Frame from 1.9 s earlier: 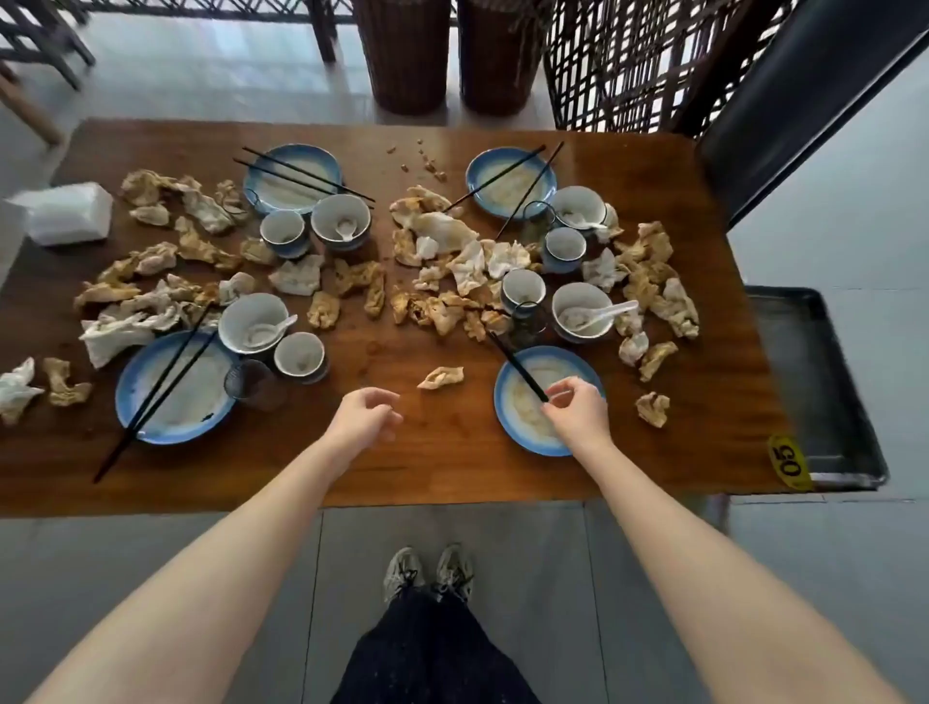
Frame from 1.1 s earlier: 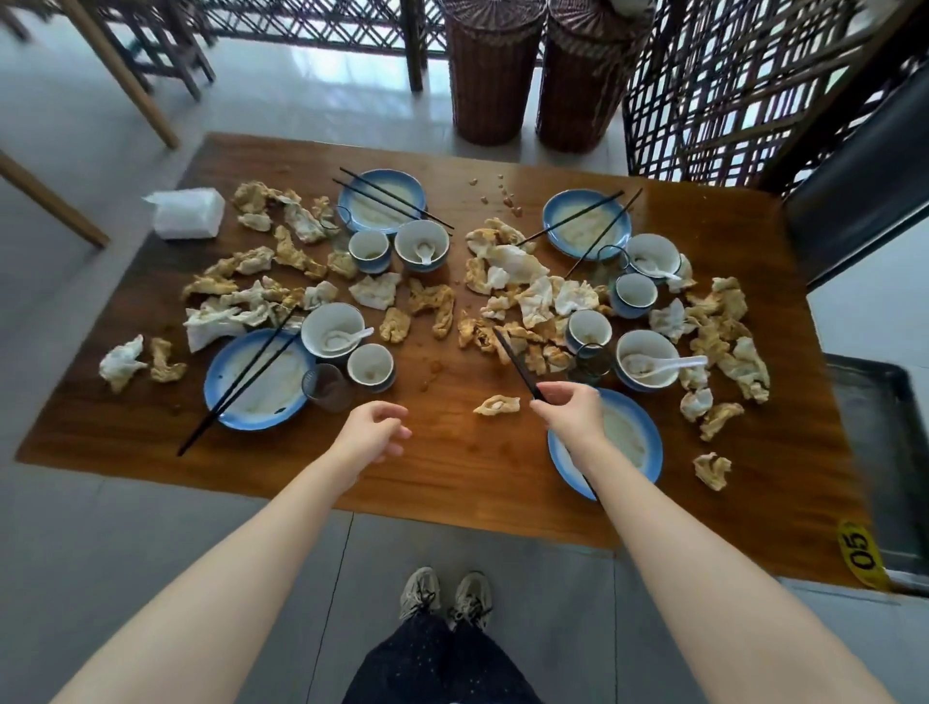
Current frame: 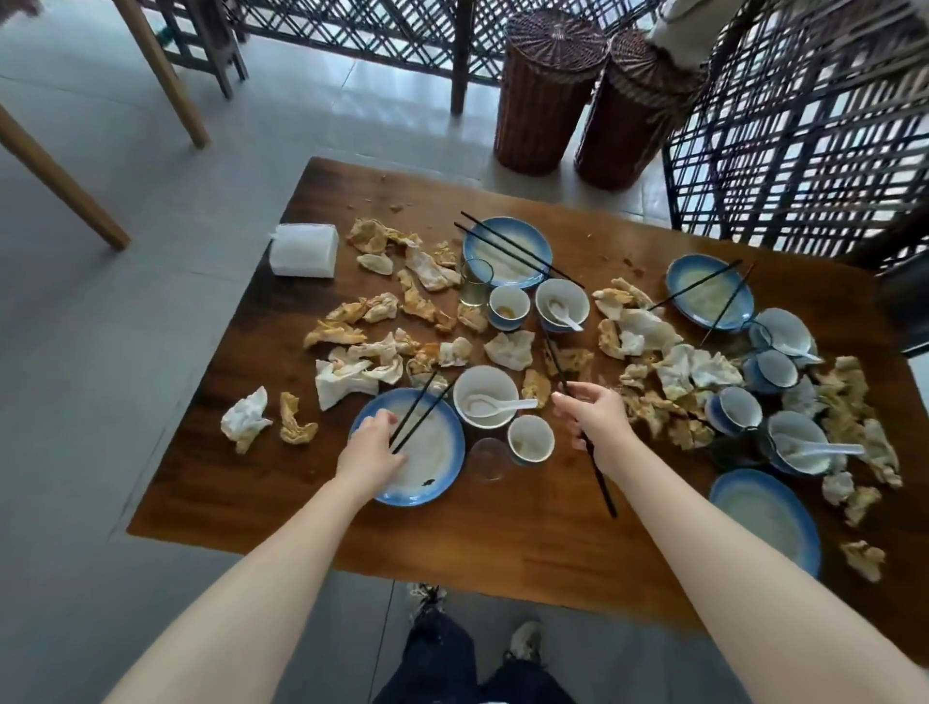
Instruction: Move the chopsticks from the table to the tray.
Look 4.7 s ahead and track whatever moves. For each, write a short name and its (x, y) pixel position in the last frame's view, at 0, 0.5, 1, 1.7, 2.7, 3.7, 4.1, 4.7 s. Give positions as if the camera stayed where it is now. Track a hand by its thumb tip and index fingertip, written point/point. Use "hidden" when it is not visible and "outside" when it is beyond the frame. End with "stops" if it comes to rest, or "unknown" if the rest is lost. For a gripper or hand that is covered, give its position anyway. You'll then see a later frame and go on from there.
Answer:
black chopsticks: (581, 428) (577, 393) (597, 358) (665, 316) (687, 341) (722, 404) (773, 338) (727, 298)
black chopsticks: (401, 433) (361, 409) (427, 274) (515, 250) (531, 163) (566, 302) (602, 318) (614, 308)
black chopsticks: (517, 251) (517, 251) (517, 251) (517, 251) (534, 157) (568, 302) (605, 318) (615, 307)
left hand: (405, 455)/(395, 423) (370, 392)/(376, 380) (444, 285)/(437, 278) (529, 263)/(525, 250) (546, 130)/(545, 157) (583, 261)/(598, 271) (625, 289)/(624, 294) (621, 283)/(628, 281)
right hand: (552, 395)/(560, 387) (553, 371)/(562, 362) (576, 344)/(585, 327) (646, 312)/(662, 289) (669, 335)/(684, 313) (696, 388)/(707, 363) (748, 335)/(745, 328) (742, 315)/(708, 282)

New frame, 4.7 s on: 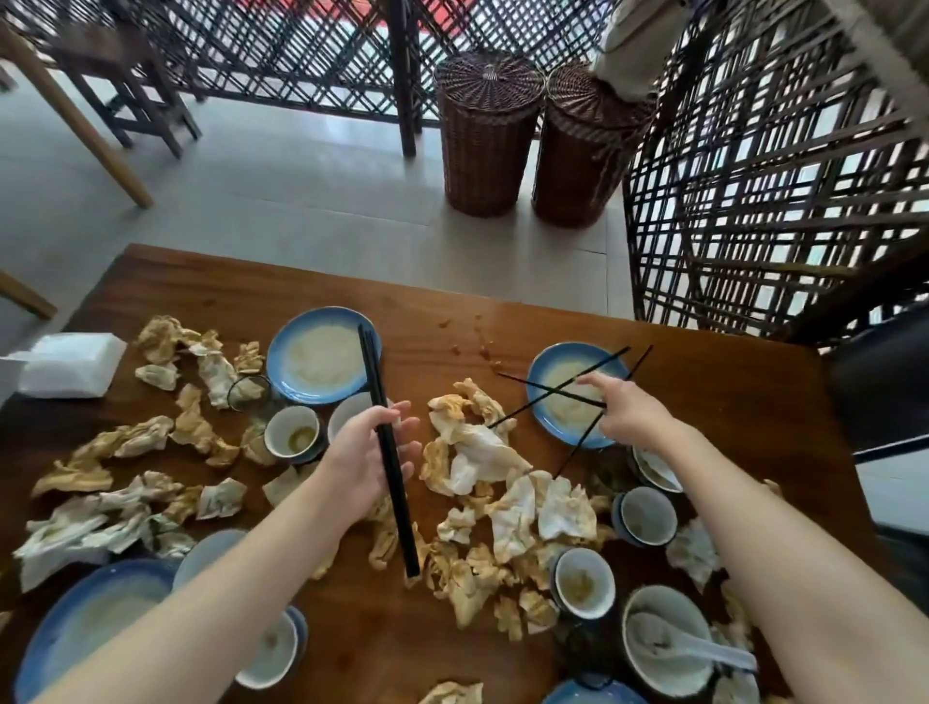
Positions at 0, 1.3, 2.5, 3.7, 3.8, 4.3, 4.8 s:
black chopsticks: (595, 402) (572, 456) outside outside outside outside outside
black chopsticks: (389, 450) (359, 484) outside outside outside outside outside
black chopsticks: (389, 450) (351, 498) outside outside outside outside outside
black chopsticks: (584, 398) (572, 457) outside outside outside outside outside
left hand: (401, 414)/(417, 409) (371, 442)/(390, 446) outside outside outside outside outside
right hand: (612, 427)/(574, 380) (559, 417)/(551, 459) outside outside outside outside outside

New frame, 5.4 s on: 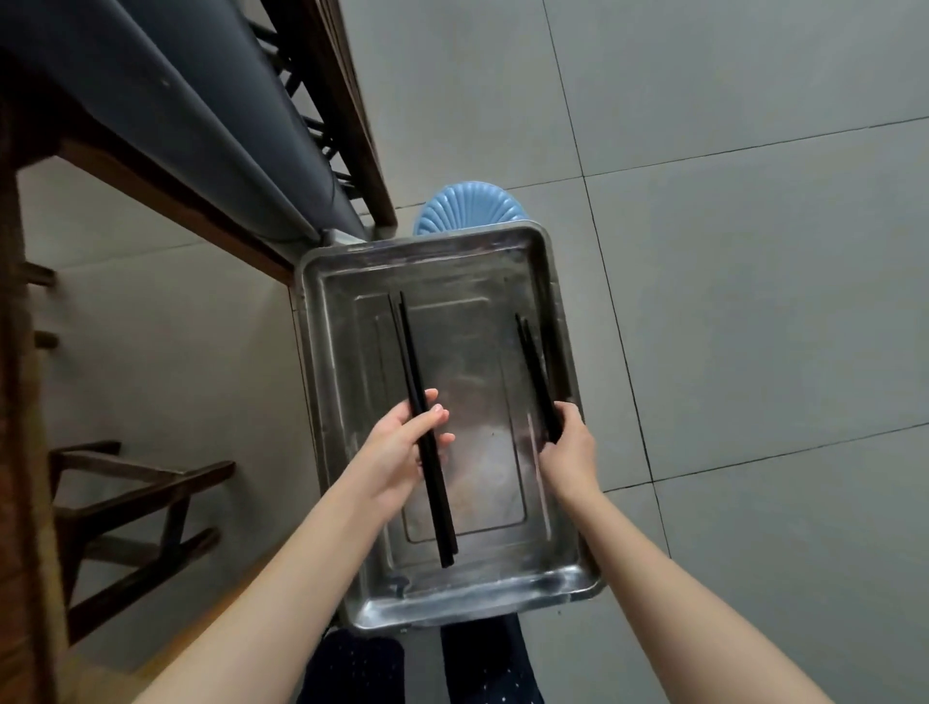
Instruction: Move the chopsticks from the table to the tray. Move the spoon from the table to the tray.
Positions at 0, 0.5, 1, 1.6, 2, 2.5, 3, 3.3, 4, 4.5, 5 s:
black chopsticks: (425, 431) (437, 437) (508, 432) (518, 410) stops
black chopsticks: (425, 431) (439, 440) (514, 435) (550, 443) hidden hidden hidden hidden hidden hidden hidden
black chopsticks: (546, 399) (548, 420) (548, 420) (548, 420) hidden hidden hidden hidden hidden hidden hidden
left hand: (442, 412)/(443, 397) (449, 412)/(452, 402) (515, 406)/(518, 405) (485, 413)/(492, 406) outside/(68, 633) unknown
right hand: (553, 447)/(551, 406) (583, 446)/(579, 411) (635, 472)/(620, 459) (652, 503)/(631, 486) outside/(374, 692) outside outside outside outside outside unknown

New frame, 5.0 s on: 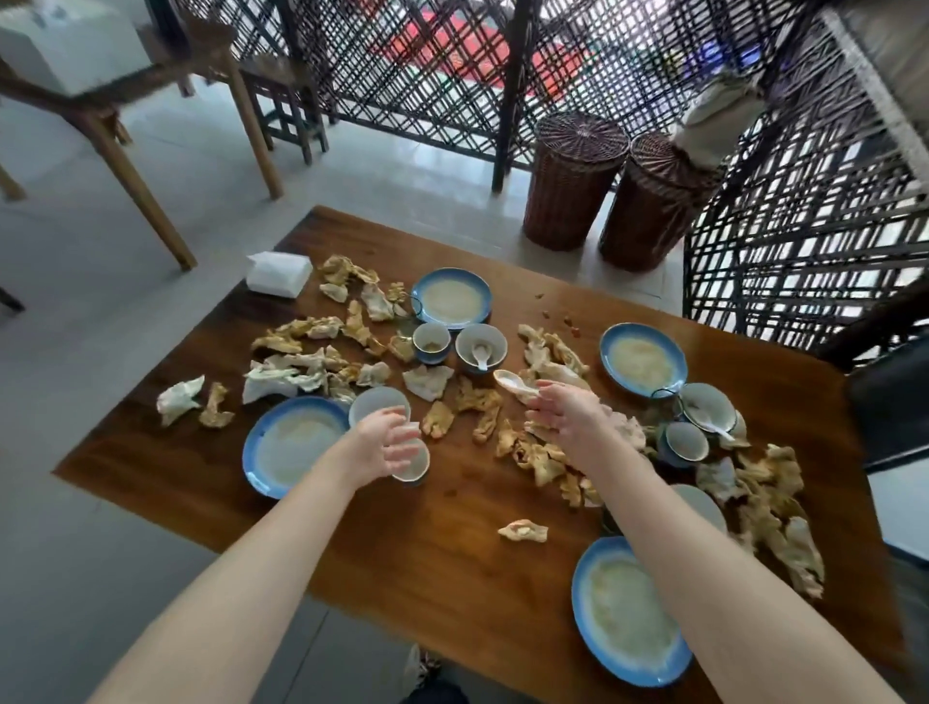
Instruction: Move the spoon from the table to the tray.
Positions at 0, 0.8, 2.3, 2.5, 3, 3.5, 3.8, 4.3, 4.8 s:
white soup spoon: (517, 386) (619, 470) outside outside outside outside outside outside outside
white soup spoon: (432, 416) (479, 393) outside outside outside outside outside outside outside
left hand: (400, 422)/(409, 415) (499, 423)/(497, 408) outside outside outside outside outside outside outside
right hand: (541, 397)/(531, 390) (640, 496)/(634, 485) outside outside outside outside outside outside outside

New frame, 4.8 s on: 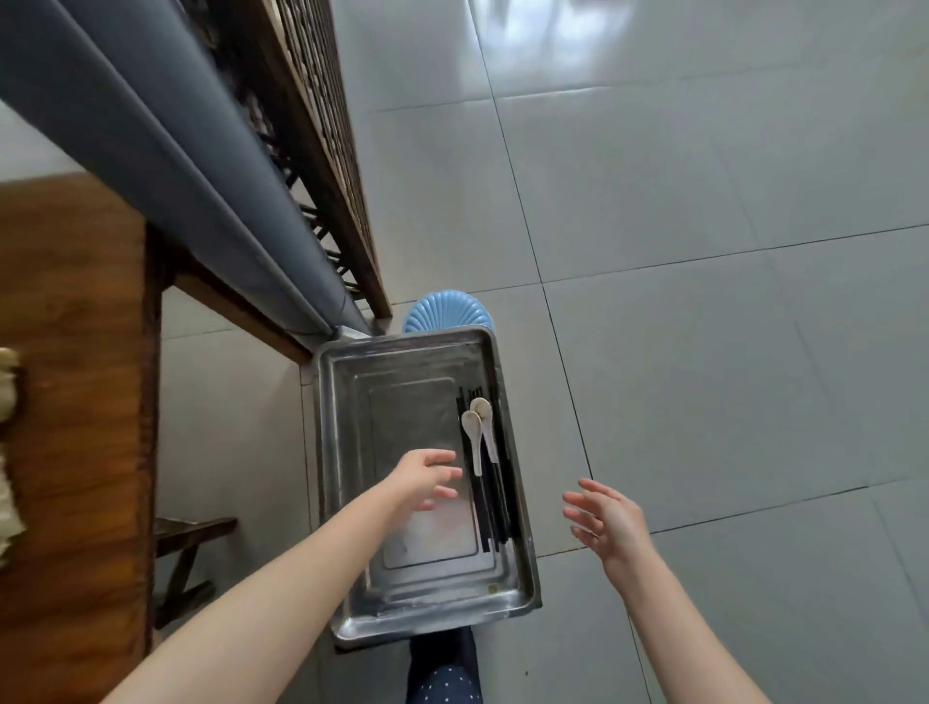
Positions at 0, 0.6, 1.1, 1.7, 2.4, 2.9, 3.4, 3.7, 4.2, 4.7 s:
left hand: (452, 472)/(455, 456) (51, 668)/(77, 619) outside outside outside outside outside outside outside outside
right hand: (584, 501)/(578, 485) (340, 600)/(324, 587) outside outside outside outside outside outside outside outside

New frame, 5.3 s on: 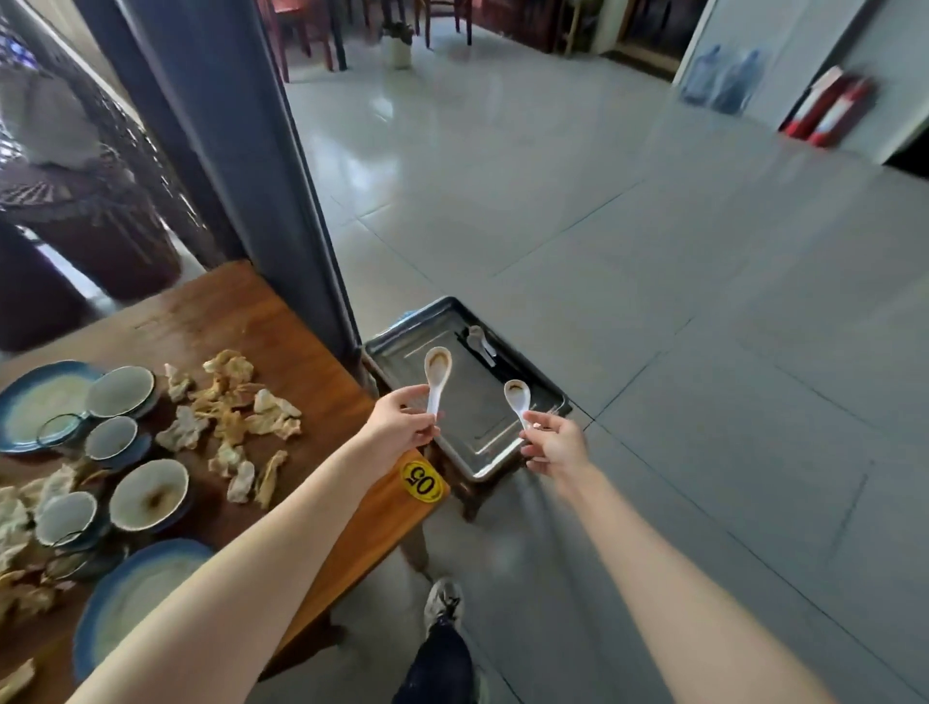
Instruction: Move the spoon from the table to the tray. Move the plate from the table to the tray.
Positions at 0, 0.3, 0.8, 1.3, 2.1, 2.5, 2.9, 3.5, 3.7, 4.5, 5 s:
white soup spoon: (518, 401) (521, 354) (487, 305) (512, 322) (512, 362) (524, 370) (524, 370) (524, 370) (524, 370) (524, 370) hidden
white soup spoon: (437, 376) (456, 340) (420, 289) (444, 320) (479, 358) (506, 366) (522, 363) (519, 372) (519, 372) (519, 372) hidden
left hand: (434, 423)/(429, 393) (451, 375)/(452, 353) (425, 317)/(424, 303) (456, 334)/(430, 325) (487, 372)/(480, 368) (514, 379)/(505, 378) (530, 376)/(521, 378) (528, 344)/(520, 342) (514, 332)/(506, 329) (395, 492)/(384, 476) (235, 649)/(214, 636)
right hand: (524, 431)/(521, 416) (528, 383)/(528, 368) (498, 331)/(497, 317) (528, 338)/(522, 331) (529, 367)/(523, 366) (564, 389)/(557, 388) (583, 384)/(577, 385) (580, 334)/(573, 333) (569, 325)/(561, 325) (481, 408)/(469, 401) (347, 481)/(334, 475)

